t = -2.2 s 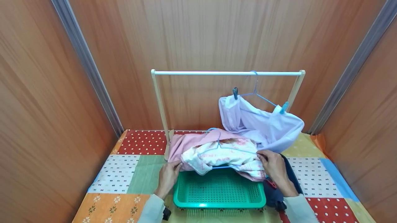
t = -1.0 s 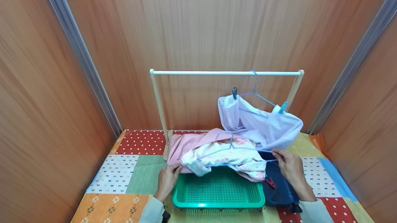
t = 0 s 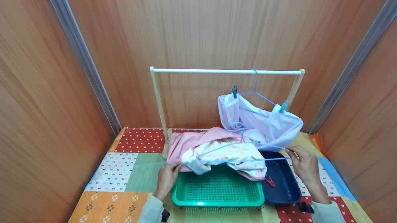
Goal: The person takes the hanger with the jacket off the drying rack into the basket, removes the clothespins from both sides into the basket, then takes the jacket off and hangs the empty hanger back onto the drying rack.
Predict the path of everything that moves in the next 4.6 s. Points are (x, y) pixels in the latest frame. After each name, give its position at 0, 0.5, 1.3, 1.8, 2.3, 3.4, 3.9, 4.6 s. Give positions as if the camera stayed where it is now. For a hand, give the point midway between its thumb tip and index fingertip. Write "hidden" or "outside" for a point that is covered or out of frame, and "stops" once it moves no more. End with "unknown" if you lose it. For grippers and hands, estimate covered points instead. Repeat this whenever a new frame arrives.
blue wire hanger: (241, 146) (246, 143) (246, 128) (243, 118) (240, 107) (222, 93) (216, 91) (208, 92)
right hand: (284, 149) (288, 148) (286, 140) (283, 132) (279, 123) (256, 106) (247, 104) (239, 105)

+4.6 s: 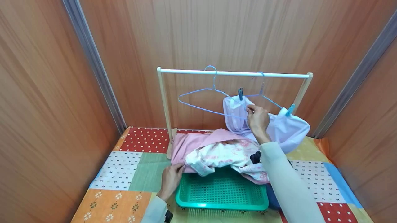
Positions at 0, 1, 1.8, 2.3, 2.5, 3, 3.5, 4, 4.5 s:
left hand: (183, 165) (183, 165) (184, 166) (182, 165) (180, 164) (180, 167) (188, 165) (195, 178) (182, 159)
right hand: (244, 107) (241, 116) (254, 140) (260, 155) (259, 159) (258, 162) (248, 163) (231, 186) (248, 159)

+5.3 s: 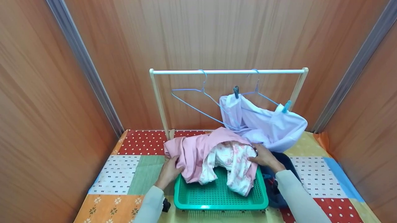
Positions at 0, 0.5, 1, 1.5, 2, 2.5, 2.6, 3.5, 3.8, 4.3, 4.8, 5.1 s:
pink jacket with floral lining: (213, 156) (211, 157) (211, 157) (213, 163) (213, 163) (213, 163) (213, 163) (213, 162) (213, 162) (219, 164) stops
left hand: (179, 160) (179, 155) (189, 159) (194, 182) (179, 159) (162, 154) (161, 154) (162, 153) (167, 146) (201, 161) (209, 184) (211, 184)
right hand: (247, 150) (246, 150) (238, 155) (236, 187) (241, 160) (250, 146) (249, 147) (248, 144) (245, 141) (234, 149) (225, 179) (226, 183)

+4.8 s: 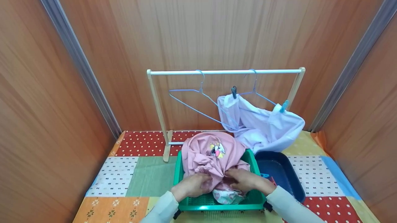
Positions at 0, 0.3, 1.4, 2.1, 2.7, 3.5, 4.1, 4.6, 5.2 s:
left hand: (208, 185) (210, 184) (186, 148) (186, 150) (189, 147) (197, 179) (198, 188) (190, 157) (190, 154)
right hand: (224, 180) (225, 183) (237, 146) (238, 146) (236, 143) (226, 185) (226, 192) (232, 159) (225, 146)

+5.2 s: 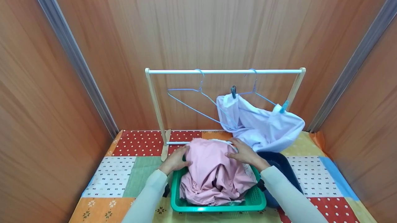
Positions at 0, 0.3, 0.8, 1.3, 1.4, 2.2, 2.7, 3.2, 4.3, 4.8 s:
left hand: (189, 154) (189, 154) (189, 153) (188, 150) (188, 149) (193, 156) (198, 178) (197, 199) (199, 192) (195, 166)
right hand: (224, 147) (222, 149) (222, 149) (223, 151) (224, 150) (227, 152) (225, 168) (220, 186) (219, 192) (225, 161)

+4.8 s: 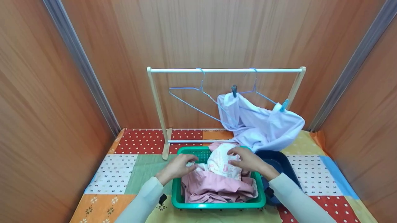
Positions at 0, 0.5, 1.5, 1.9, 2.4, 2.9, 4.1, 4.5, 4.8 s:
left hand: (195, 164) (194, 156) (200, 167) (200, 153) (209, 173) (210, 185) (209, 192) (210, 186) (208, 178)
right hand: (225, 159) (223, 147) (222, 147) (221, 155) (217, 177) (219, 189) (214, 197) (216, 190) (219, 182)

